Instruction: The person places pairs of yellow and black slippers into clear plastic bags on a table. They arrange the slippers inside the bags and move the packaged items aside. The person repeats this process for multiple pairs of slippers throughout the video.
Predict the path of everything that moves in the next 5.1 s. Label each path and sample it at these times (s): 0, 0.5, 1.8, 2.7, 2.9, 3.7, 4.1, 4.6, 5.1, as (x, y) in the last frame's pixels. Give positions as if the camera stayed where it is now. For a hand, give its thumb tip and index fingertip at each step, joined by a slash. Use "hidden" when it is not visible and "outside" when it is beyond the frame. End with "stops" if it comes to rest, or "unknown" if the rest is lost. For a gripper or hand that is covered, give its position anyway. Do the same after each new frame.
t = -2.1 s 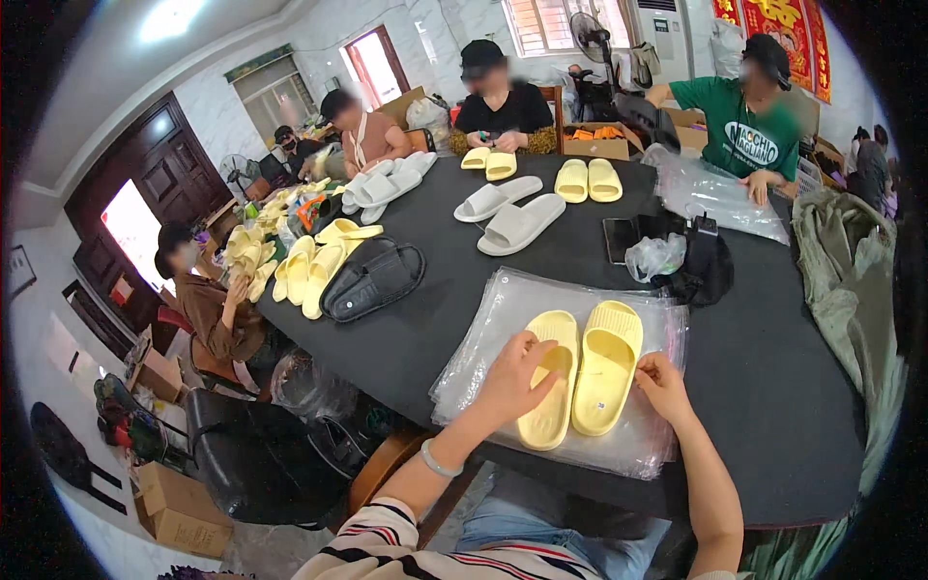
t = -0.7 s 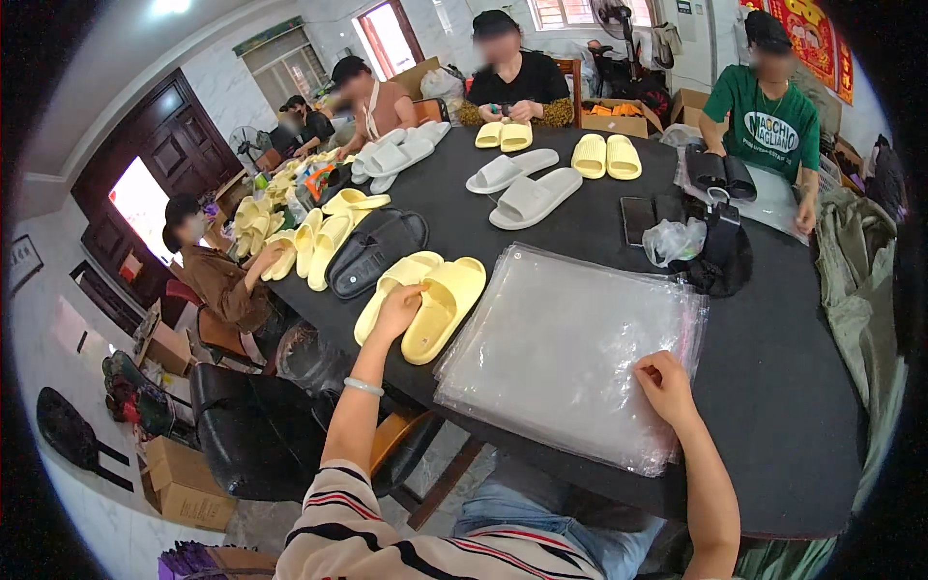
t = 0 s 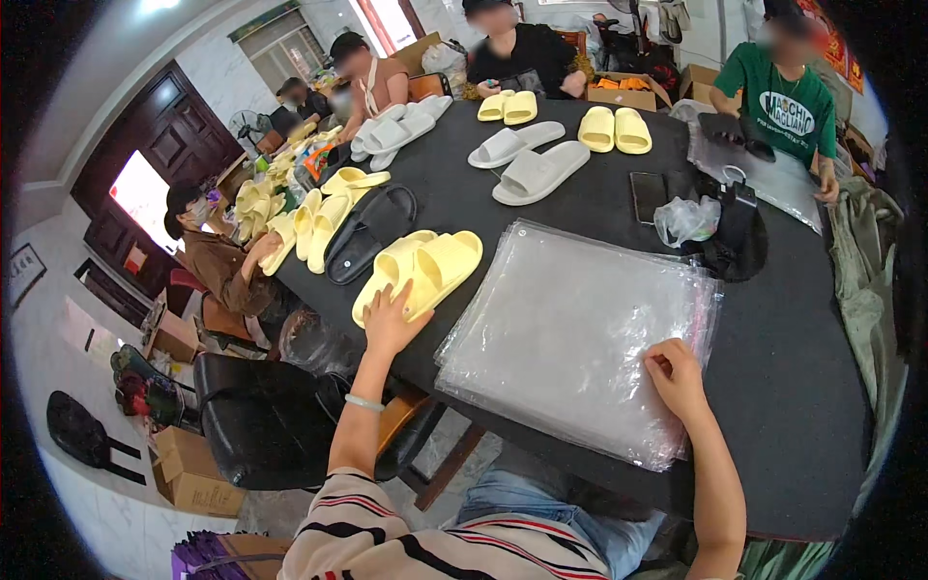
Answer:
pair of yellow slippers: (419, 275) (402, 253) (376, 232) stops
left hand: (432, 315)/(411, 282) (414, 285)/(395, 260) (385, 254)/(357, 238) (491, 293)/(481, 263) (497, 300)/(489, 265) (506, 308)/(492, 272) unknown
right hand: (652, 362)/(652, 357) (653, 364)/(653, 359) (649, 366)/(650, 359) (685, 327)/(715, 301) (687, 329)/(709, 302) (665, 288)/(675, 263) (674, 288)/(691, 268) (740, 340)/(749, 313) (810, 359)/(825, 347)

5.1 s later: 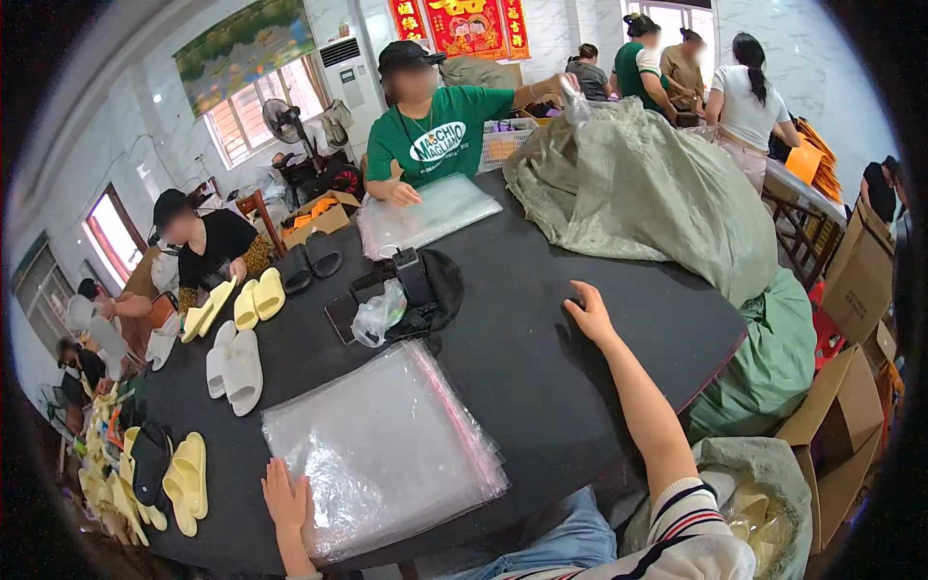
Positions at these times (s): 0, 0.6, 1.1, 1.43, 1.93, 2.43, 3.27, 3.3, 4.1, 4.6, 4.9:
right hand: (565, 303)/(572, 281) (561, 316)/(559, 297) (561, 318)/(558, 302) (562, 318)/(559, 303) stops

